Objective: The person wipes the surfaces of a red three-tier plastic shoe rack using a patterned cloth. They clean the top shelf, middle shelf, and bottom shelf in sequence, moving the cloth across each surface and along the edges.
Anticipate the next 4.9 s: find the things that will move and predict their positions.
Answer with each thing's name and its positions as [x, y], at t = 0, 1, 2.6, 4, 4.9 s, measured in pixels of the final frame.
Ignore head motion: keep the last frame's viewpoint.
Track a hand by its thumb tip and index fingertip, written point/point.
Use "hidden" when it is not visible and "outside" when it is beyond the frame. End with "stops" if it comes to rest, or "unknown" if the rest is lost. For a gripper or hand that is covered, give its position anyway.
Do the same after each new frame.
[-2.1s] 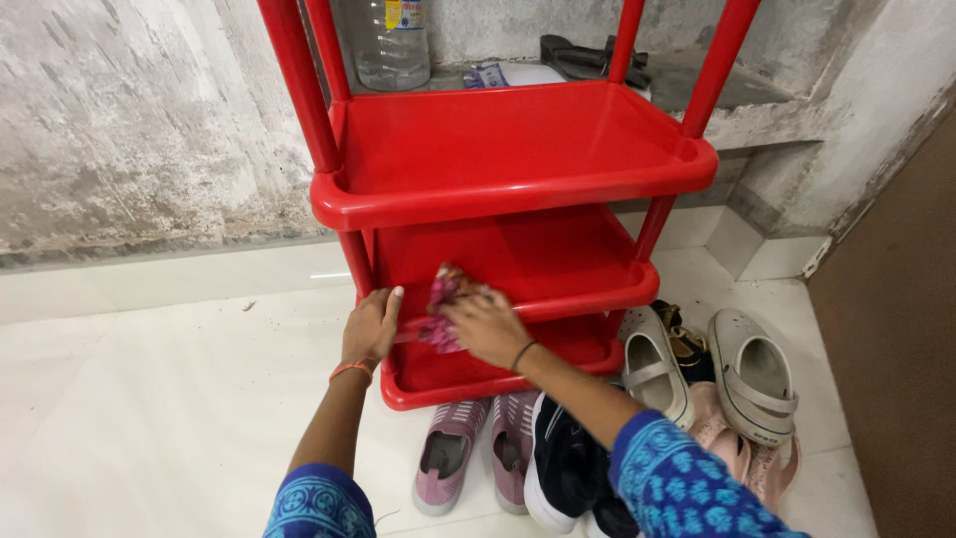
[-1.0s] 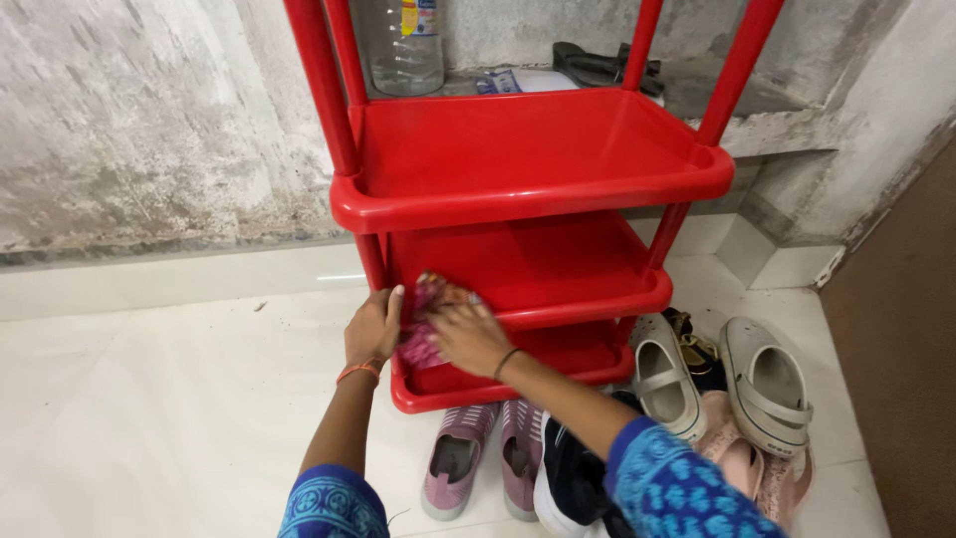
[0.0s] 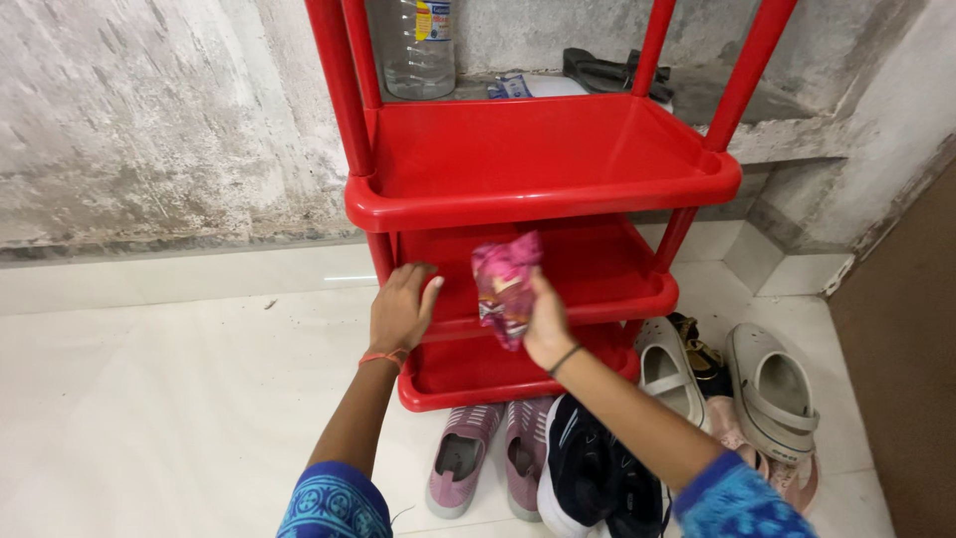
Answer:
pink patterned cloth: [506, 287] [673, 150] [452, 238] [716, 188] [715, 143]
left hand: [436, 279]/[432, 273] [456, 176]/[417, 198] [374, 121]/[404, 118] [450, 167]/[424, 176] [441, 171]/[419, 187]
right hand: [537, 268]/[511, 272] [661, 158]/[671, 173] [417, 183]/[412, 138] [750, 146]/[745, 155] [706, 171]/[715, 166]

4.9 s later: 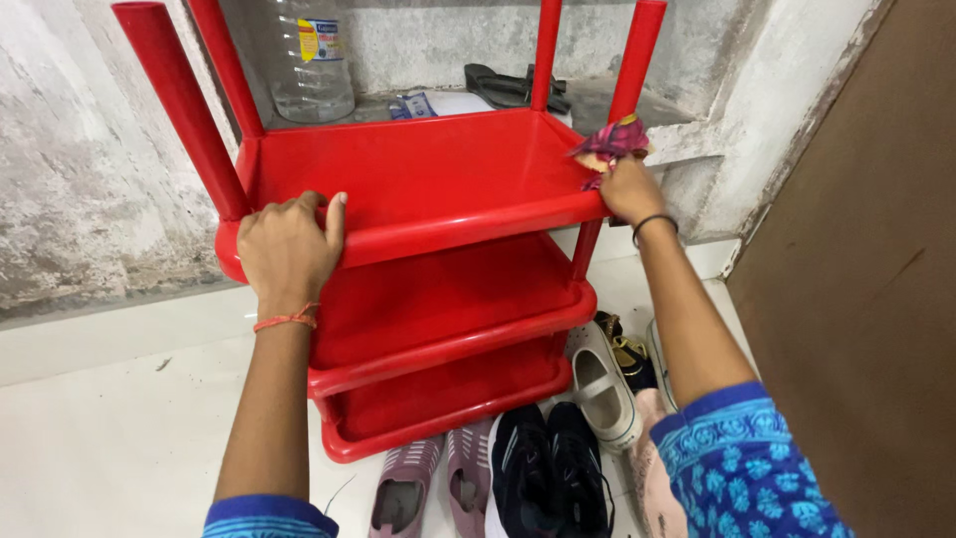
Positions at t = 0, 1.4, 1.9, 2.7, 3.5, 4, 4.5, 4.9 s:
pink patterned cloth: [612, 146] [401, 209] [485, 206] [291, 225] [538, 191] [453, 206] [494, 186] [547, 169]
left hand: [338, 195]/[318, 214] [355, 200]/[330, 187] [292, 197]/[269, 180] [122, 195]/[189, 171] [329, 206]/[306, 206] [331, 207]/[316, 218] [334, 212]/[324, 222] [323, 208]/[317, 227]
right hand: [608, 172]/[616, 168] [409, 213]/[415, 219] [474, 252]/[462, 215] [272, 272]/[242, 236] [542, 214]/[541, 190] [429, 253]/[446, 208] [503, 193]/[503, 204] [544, 181]/[551, 177]

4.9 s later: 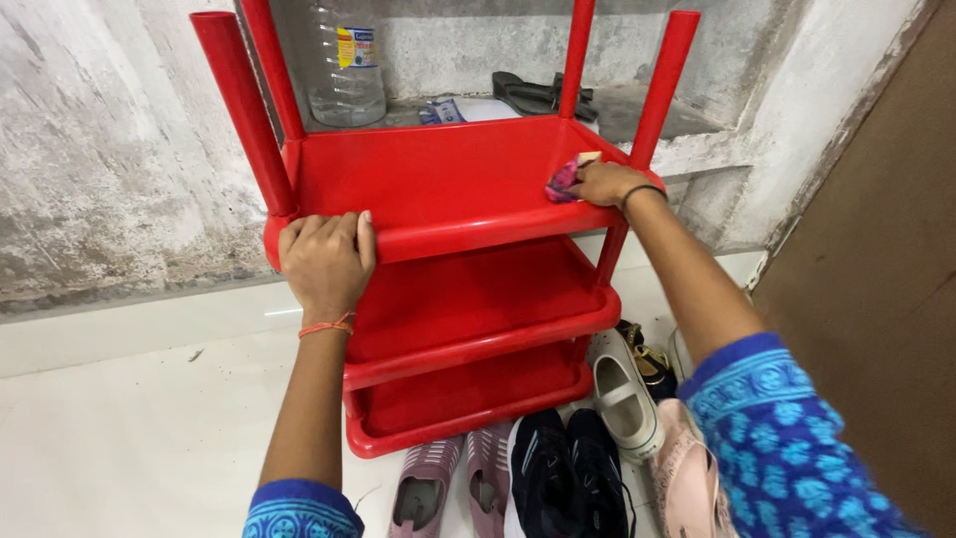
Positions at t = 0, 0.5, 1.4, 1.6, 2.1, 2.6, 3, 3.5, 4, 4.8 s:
pink patterned cloth: [571, 178] [369, 191] [633, 173] [575, 193] [564, 187] [561, 206] [638, 198] [617, 247] [600, 286] [490, 327]
left hand: [363, 210]/[356, 228] [372, 212]/[343, 182] [368, 208]/[353, 221] [361, 207]/[353, 223] [360, 212]/[354, 224] [360, 211]/[353, 224] [356, 216]/[355, 225] [360, 213]/[358, 225] [364, 217]/[364, 226] [410, 362]/[401, 329]
right hand: [568, 190]/[574, 186] [372, 220]/[362, 207] [620, 201]/[618, 186] [549, 232]/[552, 190] [560, 228]/[554, 192] [542, 236]/[538, 202] [635, 231]/[643, 200] [618, 219]/[619, 206] [611, 300]/[607, 295] [490, 364]/[487, 341]

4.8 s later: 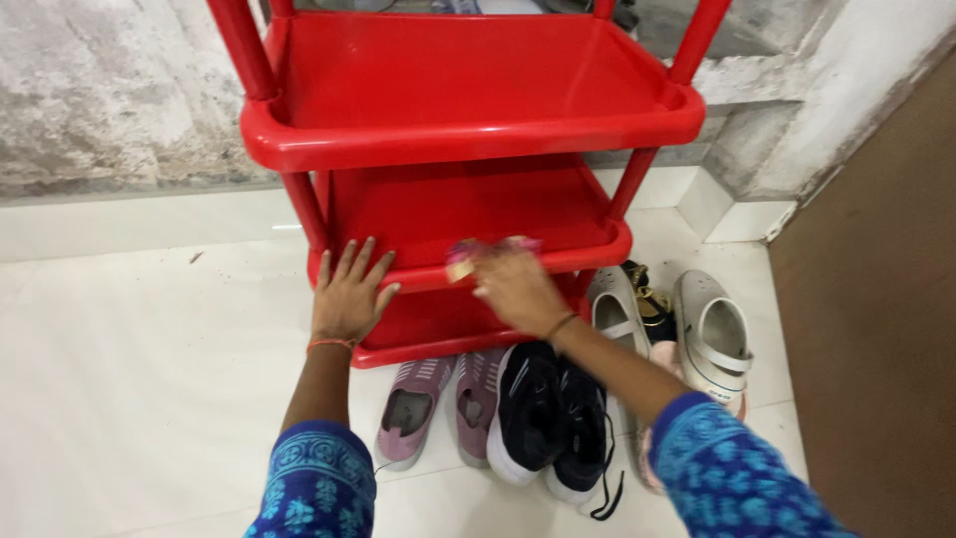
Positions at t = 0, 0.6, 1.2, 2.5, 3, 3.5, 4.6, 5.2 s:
pink patterned cloth: [484, 257] [520, 220] [495, 224] [565, 243] [395, 274] [535, 235] [563, 231] [448, 250]
left hand: [397, 285]/[389, 250] [400, 278]/[385, 241] [393, 256]/[380, 237] [385, 269]/[369, 259] [356, 249]/[361, 240] [390, 265]/[372, 250] [395, 272]/[371, 241] [384, 260]/[374, 247]
right hand: [480, 295]/[480, 271] [469, 233]/[475, 206] [503, 239]/[502, 221] [569, 266]/[578, 235] [381, 297]/[366, 261] [549, 245]/[553, 224] [570, 238]/[574, 228] [410, 273]/[409, 256]

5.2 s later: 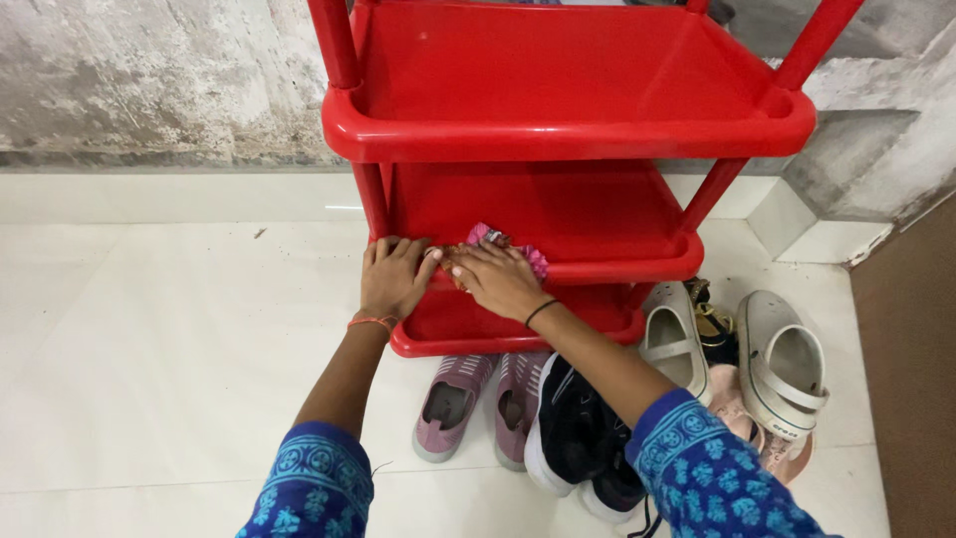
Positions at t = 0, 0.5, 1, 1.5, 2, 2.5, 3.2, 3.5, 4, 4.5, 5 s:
pink patterned cloth: [500, 251] [619, 220] [432, 212] [463, 211] [498, 210] [570, 257] [703, 145] [625, 138] [620, 122] [621, 120] [463, 124]
left hand: [437, 257]/[427, 243] [447, 251]/[437, 233] [460, 253]/[425, 201] [466, 256]/[433, 214] [456, 251]/[437, 218] [437, 283]/[431, 254] [465, 170]/[446, 122] [441, 155]/[416, 122] [428, 153]/[411, 126] [425, 153]/[406, 117] [366, 94]/[361, 67]
right hand: [461, 272]/[460, 253] [584, 225]/[611, 198] [400, 241]/[399, 207] [518, 189]/[514, 167] [492, 230]/[476, 221] [565, 270]/[565, 267] [735, 175]/[699, 171] [552, 130]/[562, 126] [599, 165]/[607, 127] [577, 104]/[589, 131] [423, 164]/[416, 134]

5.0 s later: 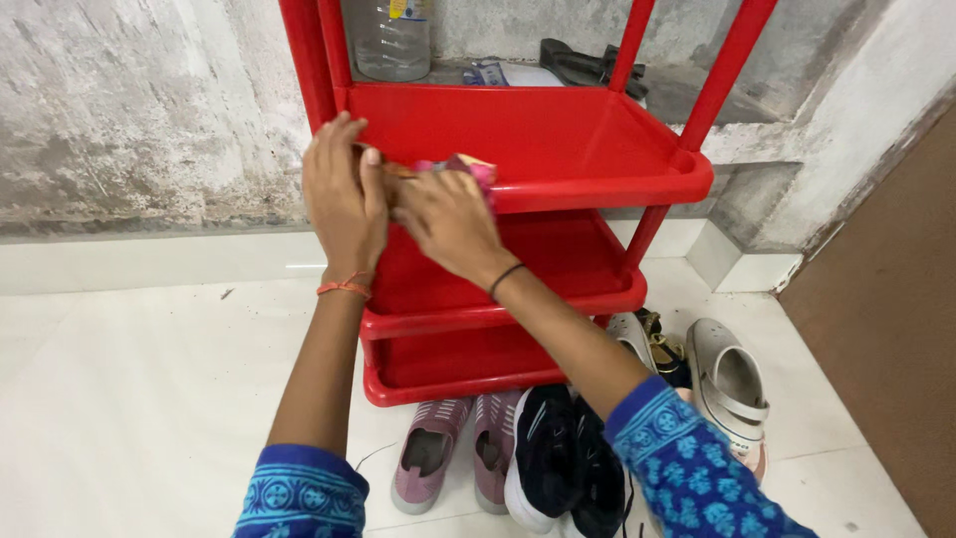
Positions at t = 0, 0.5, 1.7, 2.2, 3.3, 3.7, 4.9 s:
pink patterned cloth: [445, 176] [687, 169] [564, 132] [433, 181] [385, 163] [558, 177] [527, 200]
left hand: [370, 153]/[364, 133] [411, 170]/[396, 173] [401, 163]/[388, 151] [422, 170]/[396, 150] [394, 193]/[375, 171] [552, 202]/[557, 163] [516, 205]/[499, 160]
right hand: [412, 210]/[405, 186] [650, 154]/[652, 173] [528, 145]/[528, 119] [417, 157]/[403, 163] [545, 156]/[541, 160] [632, 150]/[627, 164] [632, 156]/[621, 172]

